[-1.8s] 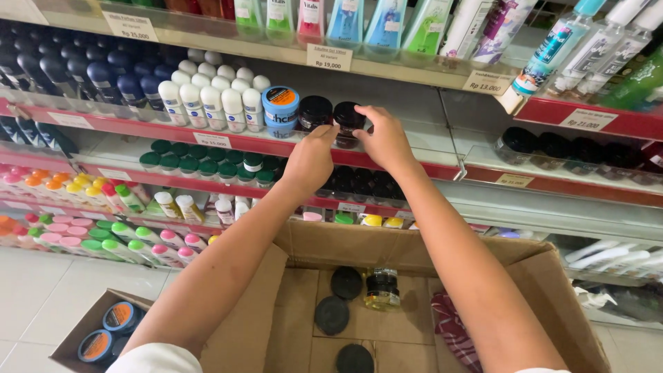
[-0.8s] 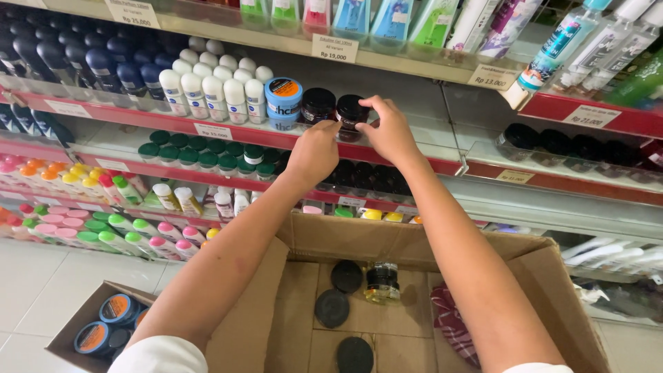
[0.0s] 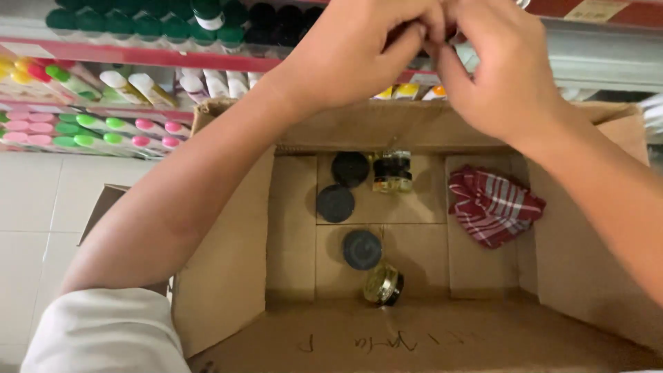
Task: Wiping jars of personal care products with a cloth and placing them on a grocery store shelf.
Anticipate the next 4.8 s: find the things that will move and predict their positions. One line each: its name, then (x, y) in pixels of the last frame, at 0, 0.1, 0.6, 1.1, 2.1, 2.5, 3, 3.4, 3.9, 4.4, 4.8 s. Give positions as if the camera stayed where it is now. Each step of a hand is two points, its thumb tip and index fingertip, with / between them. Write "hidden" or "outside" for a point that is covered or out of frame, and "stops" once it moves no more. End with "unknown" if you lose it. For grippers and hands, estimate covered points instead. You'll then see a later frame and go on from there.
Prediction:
yellowish clear jar with black lid: (362, 250) (362, 250) (364, 260) (371, 273) (515, 164) (505, 149) (461, 166) (431, 161) (435, 146) (445, 158) (441, 155)
red plaid cloth: (493, 205) (493, 205) (493, 205) (493, 205) (493, 205) (493, 205) (493, 205) (493, 205) (480, 254) (480, 194) (473, 206)
left hand: (415, 33)/(426, 34) (422, 109)/(430, 115) (330, 238)/(332, 221) (348, 279)/(329, 268) (453, 189)/(449, 186) (456, 137)/(470, 131) (442, 100)/(477, 131) (426, 105)/(460, 123) (424, 89)/(465, 105) (444, 112)/(470, 117) (458, 137)/(468, 125)
right hand: (441, 48)/(439, 32) (447, 115)/(449, 108) (380, 268)/(369, 236) (389, 290)/(364, 251) (553, 184)/(516, 159) (512, 189)/(527, 142) (462, 214)/(515, 144) (462, 204)/(468, 165) (477, 245)/(454, 209) (473, 206)/(510, 154) (466, 210)/(484, 162)

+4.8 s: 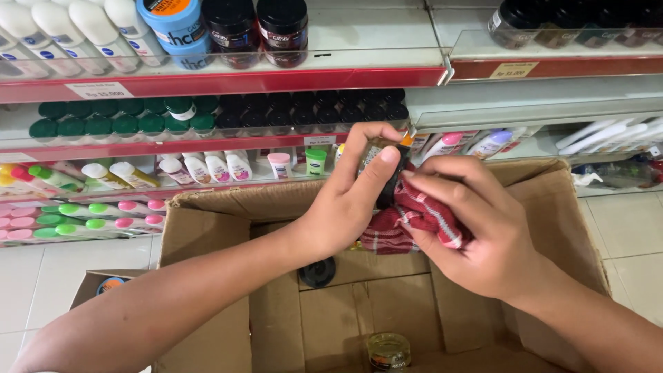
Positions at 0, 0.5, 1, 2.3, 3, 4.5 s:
yellowish clear jar with black lid: (383, 174) (375, 163) (382, 178) (380, 175) (403, 214) (402, 213)
red plaid cloth: (412, 220) (410, 215) (418, 227) (409, 195) (450, 204) (431, 229)
left hand: (392, 157)/(401, 143) (349, 121)/(380, 130) (356, 122)/(403, 140) (368, 134)/(406, 146) (403, 171)/(424, 178) (417, 226)/(410, 182)
right hand: (414, 223)/(414, 177) (415, 231)/(388, 190) (402, 226)/(428, 190) (382, 243)/(410, 156) (432, 181)/(444, 139) (422, 230)/(429, 189)

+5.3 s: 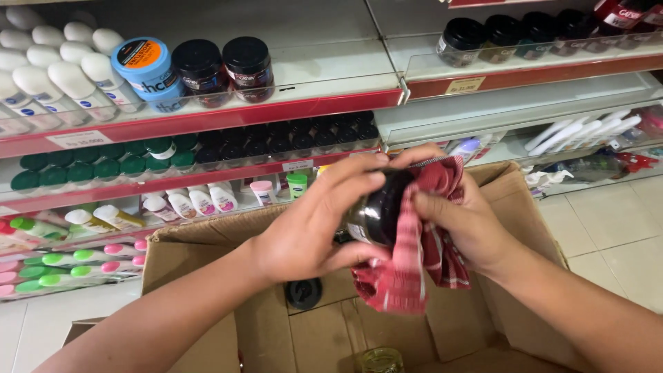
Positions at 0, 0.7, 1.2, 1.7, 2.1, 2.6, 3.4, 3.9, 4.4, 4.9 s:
yellowish clear jar with black lid: (377, 208) (380, 225) (374, 198) (375, 195) (393, 232) (389, 225) (371, 225) (381, 196) (361, 218) (359, 222)
red plaid cloth: (416, 238) (411, 240) (403, 245) (422, 228) (446, 255) (446, 260) (414, 260) (406, 247) (383, 249) (377, 248)
left hand: (383, 274)/(381, 185) (381, 258)/(397, 189) (374, 246)/(375, 166) (375, 243)/(373, 148) (375, 267)/(392, 186) (387, 273)/(389, 185) (366, 271)/(387, 185) (378, 250)/(372, 156) (368, 194)/(352, 179) (364, 186)/(368, 204)
right hand: (416, 199)/(399, 167) (411, 197)/(402, 181) (389, 238)/(396, 170) (413, 215)/(415, 172) (412, 200)/(394, 176) (427, 199)/(396, 173) (404, 199)/(382, 181) (384, 237)/(381, 162) (370, 263)/(363, 188) (367, 263)/(360, 178)

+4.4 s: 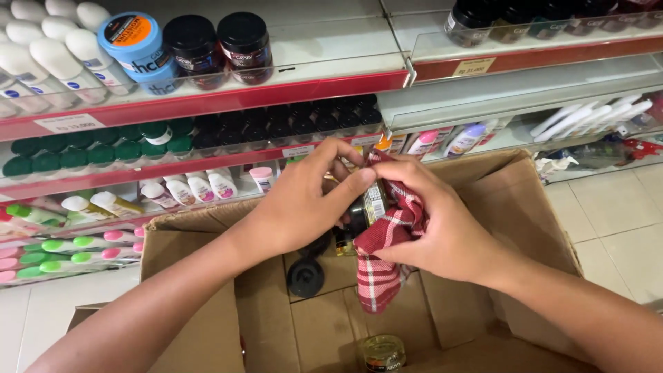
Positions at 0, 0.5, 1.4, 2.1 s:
left hand: (374, 180)/(356, 164) (370, 171)/(373, 190) (362, 164)/(361, 177) (365, 159)/(370, 199)
right hand: (376, 253)/(369, 173) (372, 253)/(367, 163) stops

